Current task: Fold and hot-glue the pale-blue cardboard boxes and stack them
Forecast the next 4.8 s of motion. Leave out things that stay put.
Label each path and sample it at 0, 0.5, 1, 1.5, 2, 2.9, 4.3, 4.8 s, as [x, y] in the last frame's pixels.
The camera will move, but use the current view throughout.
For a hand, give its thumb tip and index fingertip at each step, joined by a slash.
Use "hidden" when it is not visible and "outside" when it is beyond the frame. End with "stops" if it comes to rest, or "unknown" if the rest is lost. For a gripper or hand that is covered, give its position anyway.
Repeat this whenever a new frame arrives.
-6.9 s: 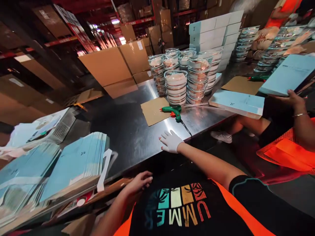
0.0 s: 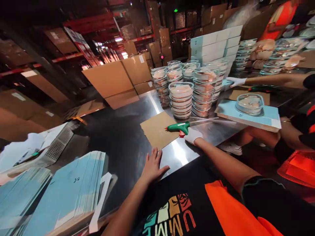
green hot glue gun: [181, 128] [183, 124] [178, 131] [177, 134] [175, 135] [175, 136] hidden [175, 128]
pale-blue cardboard box: [62, 195] [62, 195] [62, 195] [62, 195] [62, 195] [62, 195] [72, 181] [102, 153]
left hand: [167, 166]/[160, 151] [172, 177]/[168, 162] [179, 134]/[179, 133] [177, 137]/[181, 137] [177, 137]/[181, 138] [182, 141]/[184, 142] [66, 178]/[46, 196] [85, 151]/[86, 155]
right hand: [182, 136]/[184, 132] [187, 134]/[186, 130] [182, 143]/[183, 136] [197, 128]/[197, 129] [193, 137]/[189, 133] [177, 135]/[177, 138] unknown

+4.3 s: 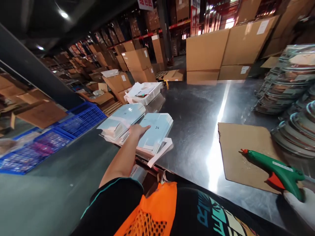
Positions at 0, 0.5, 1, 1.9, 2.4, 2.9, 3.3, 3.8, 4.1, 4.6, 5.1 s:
green hot glue gun: hidden [296, 179] [296, 179] [296, 179] [283, 179] outside [293, 177] [314, 177] [301, 166] [289, 204] [289, 204]
pale-blue cardboard box: [152, 131] [180, 131] [246, 167] [234, 164] [218, 155] [239, 159] [247, 158] [243, 158] [244, 163] [256, 174] [249, 171]
left hand: [150, 126]/[140, 128] [171, 121]/[168, 122] [237, 162]/[223, 140] [223, 164]/[210, 142] [201, 138]/[195, 130] [239, 156]/[227, 140] [248, 164]/[236, 144] [238, 155]/[226, 138] [235, 149]/[221, 134] [251, 162]/[238, 145] [243, 165]/[234, 144]

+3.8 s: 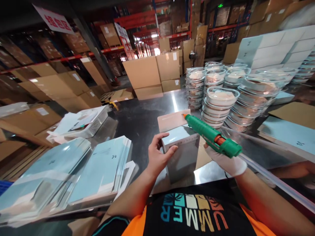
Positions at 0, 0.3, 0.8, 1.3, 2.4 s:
green hot glue gun: [213, 137] [211, 133] [209, 160] stops
pale-blue cardboard box: [178, 146] [177, 149] [189, 152] [185, 152] [151, 125]
left hand: [176, 145]/[167, 136] [170, 142]/[162, 135] [180, 146]/[175, 137] [177, 151]/[172, 138] [140, 132]/[126, 118]
right hand: [203, 141]/[206, 138] [209, 131]/[205, 136] [201, 132]/[196, 128] [197, 151]/[193, 140] [209, 107]/[213, 100]

